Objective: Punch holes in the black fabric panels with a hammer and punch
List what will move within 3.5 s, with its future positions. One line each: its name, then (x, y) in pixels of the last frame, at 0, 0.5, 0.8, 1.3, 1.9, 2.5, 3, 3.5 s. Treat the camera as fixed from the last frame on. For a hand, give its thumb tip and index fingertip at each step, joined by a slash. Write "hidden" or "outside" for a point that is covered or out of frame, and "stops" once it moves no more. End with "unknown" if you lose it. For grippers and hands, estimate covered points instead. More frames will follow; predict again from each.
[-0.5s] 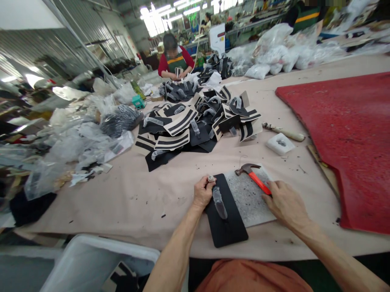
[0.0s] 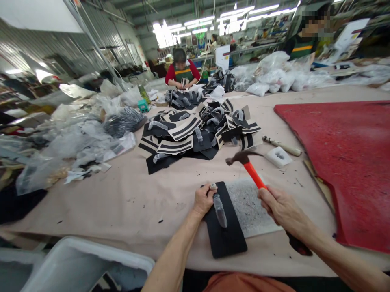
claw hammer with orange and black handle: (264, 191) (299, 151) (260, 195) (265, 204) stops
black fabric panel with plastic-wrapped handle: (224, 220) (224, 220) (224, 219) (224, 222) (210, 199) (223, 218) stops
hole punch wrapped in white tape: (213, 187) (213, 187) (213, 187) (213, 189) (166, 187) (204, 184) (208, 184) (208, 184)
left hand: (214, 190)/(217, 187) (214, 190)/(217, 187) (214, 190)/(217, 188) (214, 190)/(217, 188) (171, 184)/(169, 185) (208, 185)/(208, 184) (211, 185)/(212, 183) (211, 186)/(213, 185)
right hand: (258, 191)/(262, 202) (266, 174)/(264, 181) (256, 200)/(262, 207) (223, 206)/(214, 199) (217, 194)/(213, 191) (216, 207)/(217, 200) (214, 209)/(217, 201) (220, 207)/(220, 195)

